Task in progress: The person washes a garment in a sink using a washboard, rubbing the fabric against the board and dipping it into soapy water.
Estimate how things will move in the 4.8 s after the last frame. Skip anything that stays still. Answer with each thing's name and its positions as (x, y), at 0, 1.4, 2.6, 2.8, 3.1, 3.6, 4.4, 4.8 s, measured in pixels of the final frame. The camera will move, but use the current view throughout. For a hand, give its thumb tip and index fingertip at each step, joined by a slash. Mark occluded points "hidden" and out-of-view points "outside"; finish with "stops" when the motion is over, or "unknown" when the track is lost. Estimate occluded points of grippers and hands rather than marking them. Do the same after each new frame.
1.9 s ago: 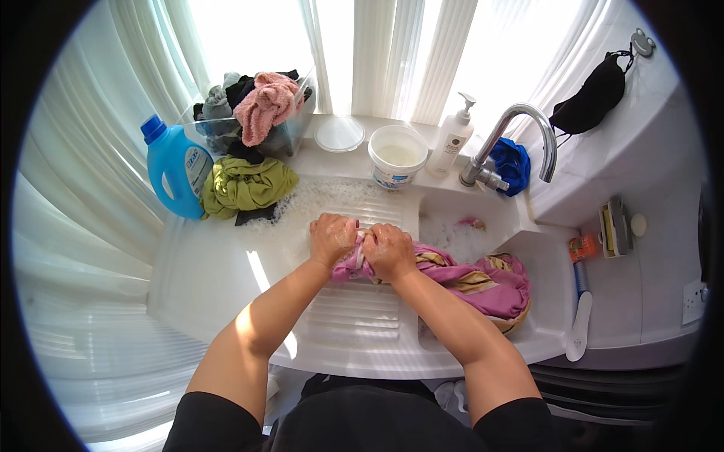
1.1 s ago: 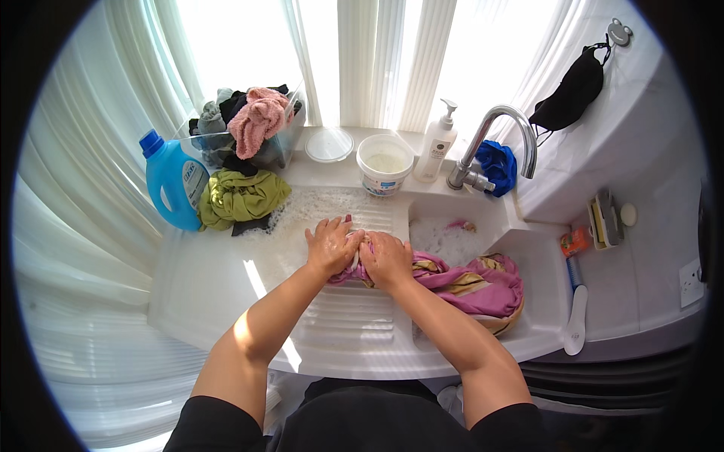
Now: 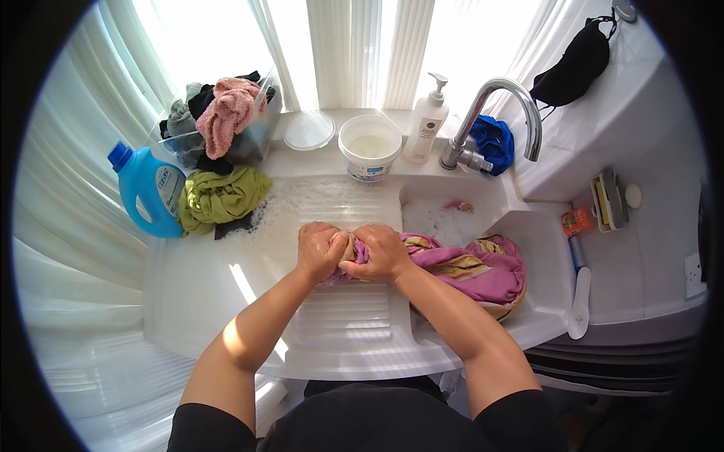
pink and yellow garment: (447, 264) (398, 245) (422, 270) (418, 252) (410, 231) (358, 231) (342, 245) (345, 274)
left hand: (344, 237)/(343, 239) (360, 271)/(365, 217) (410, 267)/(416, 241) (399, 266)/(410, 230) (337, 246)/(356, 222) (293, 277)/(289, 257) (337, 205)/(320, 193) (347, 275)/(334, 261)
right hand: (343, 266)/(358, 243) (437, 271)/(444, 245) (433, 244)/(431, 237) (458, 239)/(460, 224) (465, 238)/(474, 218) (397, 260)/(407, 239) (339, 230)/(354, 191) (344, 285)/(349, 261)

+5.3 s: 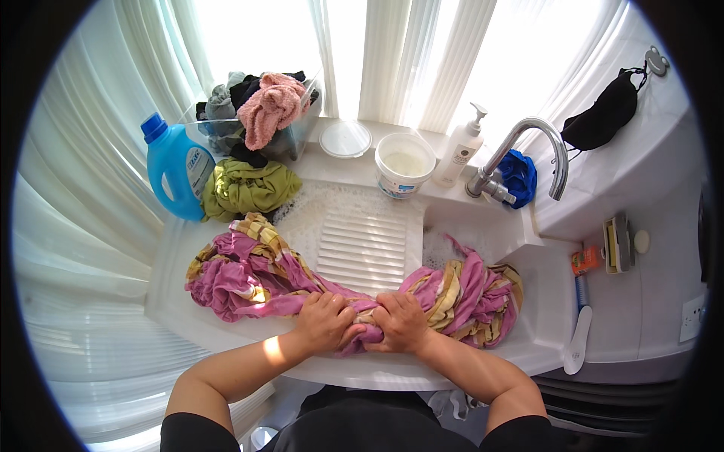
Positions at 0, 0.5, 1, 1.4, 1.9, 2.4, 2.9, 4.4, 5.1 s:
pink and yellow garment: (362, 314) (362, 311) (360, 298) (358, 255) (358, 263) (359, 306) (368, 330) (360, 273) (364, 264)
left hand: (364, 329)/(349, 314) (368, 324)/(351, 297) (358, 289)/(340, 280) (351, 215)/(333, 203) (359, 246)/(339, 243) (365, 313)/(347, 308) (367, 347)/(360, 318) (343, 247)/(336, 247) (365, 248)/(357, 244)
right hand: (365, 338)/(374, 313) (379, 337)/(384, 315) (372, 322)/(377, 301) (369, 231)/(389, 214) (367, 260)/(370, 234) (359, 314)/(358, 287) (372, 345)/(370, 321) (307, 206)/(322, 187) (369, 250)/(376, 245)

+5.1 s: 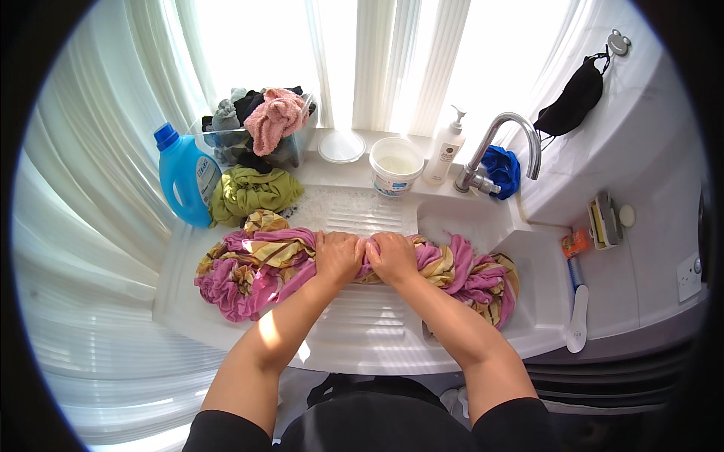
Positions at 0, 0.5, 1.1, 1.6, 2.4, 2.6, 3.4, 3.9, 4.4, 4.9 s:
pink and yellow garment: (364, 262) (366, 262) (362, 262) (360, 264) (367, 306) (357, 287) (363, 268) (365, 260) (363, 267) (356, 277)
left hand: (364, 246)/(356, 244) (361, 225)/(350, 224) (362, 231)/(350, 232) (357, 227)/(350, 231) (363, 311)/(357, 308) (356, 271)/(349, 279) (363, 237)/(353, 244) (356, 227)/(353, 229) (360, 236)/(353, 239) (352, 264)/(340, 267)
right hand: (368, 249)/(374, 244) (376, 232)/(383, 225) (367, 249)/(373, 239) (361, 257)/(373, 239) (373, 329)/(375, 301) (360, 280)/(367, 273) (365, 254)/(370, 251) (370, 224)/(373, 220) (369, 236)/(372, 236) (363, 256)/(370, 260)

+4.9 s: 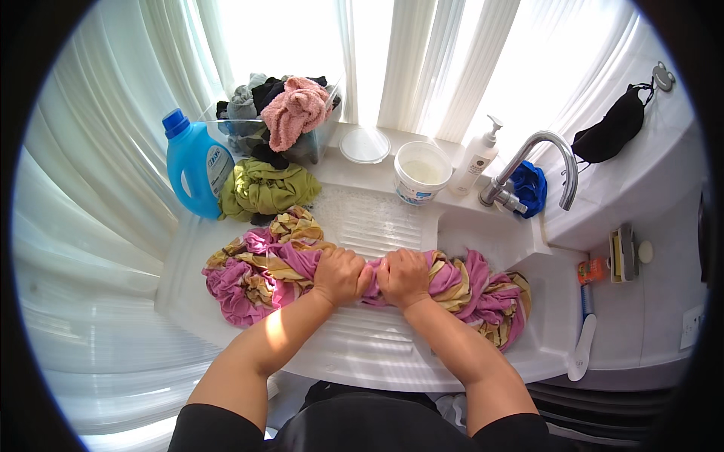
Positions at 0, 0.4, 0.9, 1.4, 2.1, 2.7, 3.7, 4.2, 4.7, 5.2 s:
pink and yellow garment: (372, 282) (367, 315) (368, 292) (381, 254) (393, 271) (388, 299) (383, 309) (373, 302) stops
left hand: (370, 269)/(357, 271) (368, 324)/(358, 314) (366, 295)/(365, 280) (364, 228)/(355, 221) (355, 279)/(339, 260) (380, 320)/(380, 290) (369, 332)/(380, 322) stops
right hand: (382, 262)/(388, 266) (375, 324)/(383, 312) (369, 300)/(373, 282) (406, 216)/(409, 218) (452, 293)/(465, 276) (422, 277)/(424, 265) (445, 252)/(446, 251) (386, 280)/(393, 281) (396, 275)/(399, 278) (402, 269)/(403, 274)

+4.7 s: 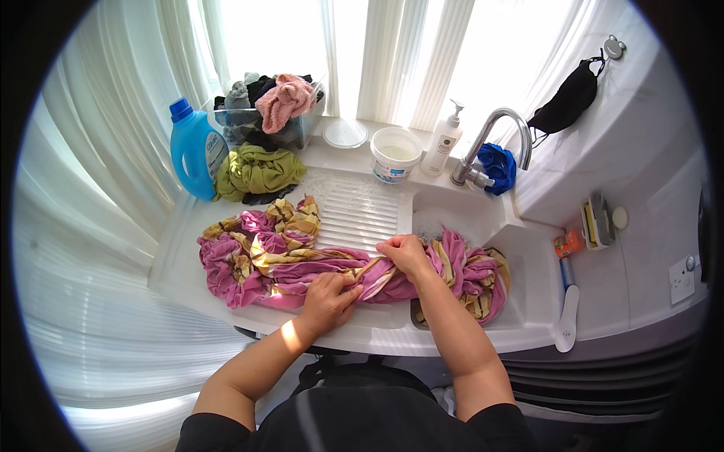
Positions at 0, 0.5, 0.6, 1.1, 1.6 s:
pink and yellow garment: (360, 275) (357, 274) (360, 273) (370, 257) (371, 252)
left hand: (353, 301)/(362, 289) (355, 300)/(361, 288) (355, 299)/(360, 286) (346, 226)/(337, 231) (344, 222)/(330, 225)
right hand: (374, 248)/(377, 251) (380, 243)/(381, 248) (384, 238)/(385, 242) (447, 217)/(462, 201) (394, 283)/(395, 277)

